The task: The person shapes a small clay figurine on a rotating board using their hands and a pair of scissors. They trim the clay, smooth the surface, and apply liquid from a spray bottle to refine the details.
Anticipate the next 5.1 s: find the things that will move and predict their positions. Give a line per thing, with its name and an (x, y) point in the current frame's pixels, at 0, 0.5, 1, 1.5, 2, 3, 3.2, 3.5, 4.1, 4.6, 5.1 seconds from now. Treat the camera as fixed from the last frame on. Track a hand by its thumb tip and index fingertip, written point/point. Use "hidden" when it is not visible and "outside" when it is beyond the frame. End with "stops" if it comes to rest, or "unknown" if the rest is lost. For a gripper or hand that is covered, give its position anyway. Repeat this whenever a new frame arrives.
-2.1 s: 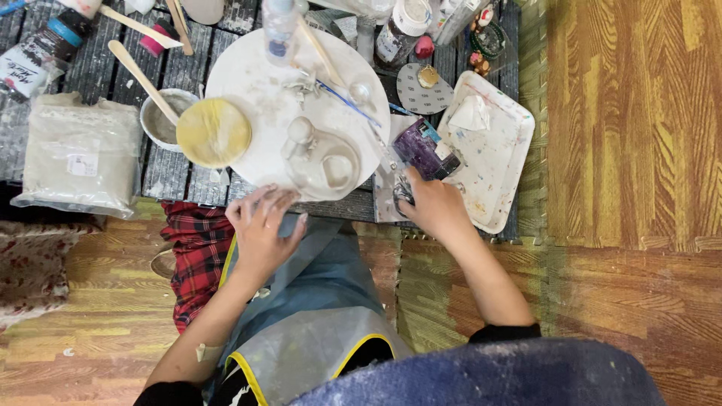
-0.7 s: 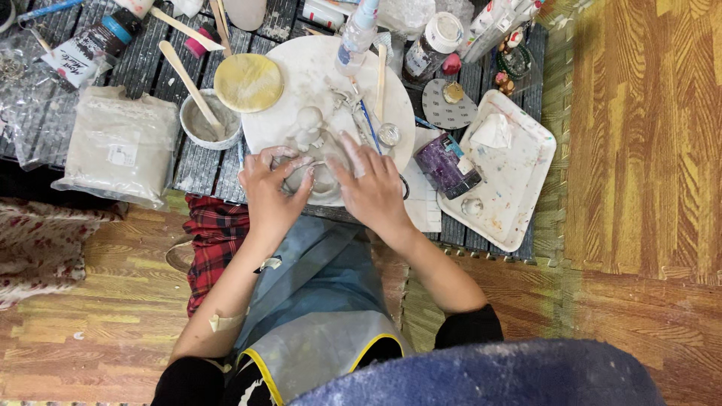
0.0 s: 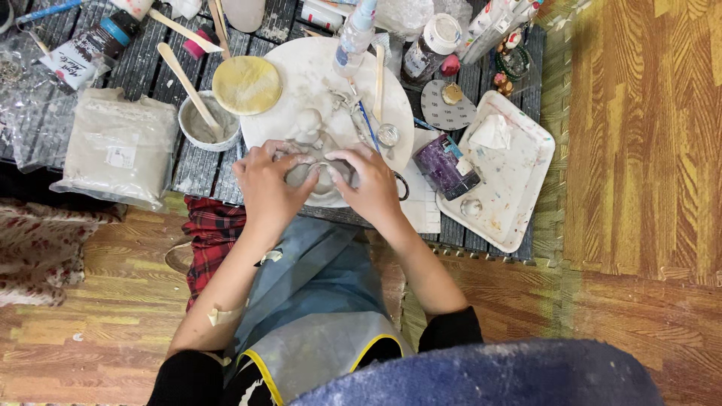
left hand: (315, 173)/(307, 161) (318, 179)/(310, 157) (297, 182)/(298, 156) (309, 205)/(300, 187) (312, 202)/(303, 194) (340, 226)/(316, 196) (342, 234)/(322, 201) (323, 228)/(308, 197) (330, 210)/(307, 175) (328, 205)/(306, 166) (324, 202)/(324, 167)
right hand: (332, 171)/(331, 156) (332, 165)/(331, 158) (340, 175)/(331, 154) (328, 199)/(325, 192) (341, 198)/(342, 179) (338, 200)/(343, 181) (339, 202)/(347, 182) (339, 210)/(342, 188) (349, 214)/(357, 197) stops

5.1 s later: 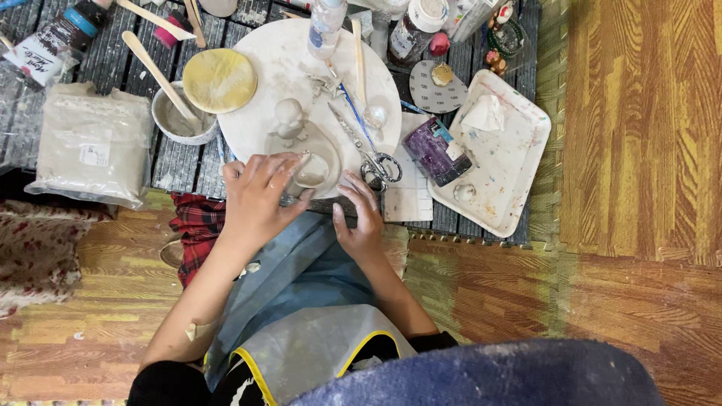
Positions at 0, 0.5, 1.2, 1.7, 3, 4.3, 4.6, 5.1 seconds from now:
left hand: (307, 194)/(303, 157) (307, 194)/(293, 150) (321, 223)/(289, 185) (300, 222)/(282, 187) (313, 223)/(301, 194) (319, 220)/(310, 193) stops
right hand: (336, 204)/(342, 186) (341, 201)/(345, 184) (338, 208)/(340, 184) (324, 190)/(308, 165) (325, 193)/(323, 183) (324, 183)/(333, 177) (321, 181)/(331, 175) (337, 189)/(342, 183)

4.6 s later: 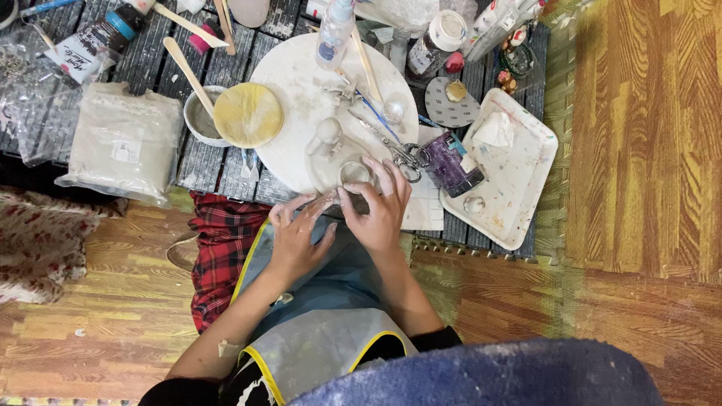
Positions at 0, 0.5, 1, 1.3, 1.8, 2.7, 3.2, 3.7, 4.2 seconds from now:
grey clay figurine with bowl base: (340, 161) (337, 153) (337, 153) (337, 153) (337, 153) (330, 152) stops
left hand: (334, 227)/(329, 200) (332, 224)/(328, 197) (327, 205)/(326, 186) (330, 202)/(327, 180) (338, 201)/(316, 157) (340, 207)/(315, 159) (341, 207)/(318, 161) (342, 209)/(311, 160) (339, 205)/(311, 155)
right hand: (340, 190)/(350, 184) (354, 198)/(359, 192) (367, 189)/(367, 179) (370, 185)/(368, 170) (369, 197)/(363, 176) (353, 190)/(343, 156) (345, 171)/(347, 156) (343, 167)/(338, 157) (366, 180)/(352, 157)

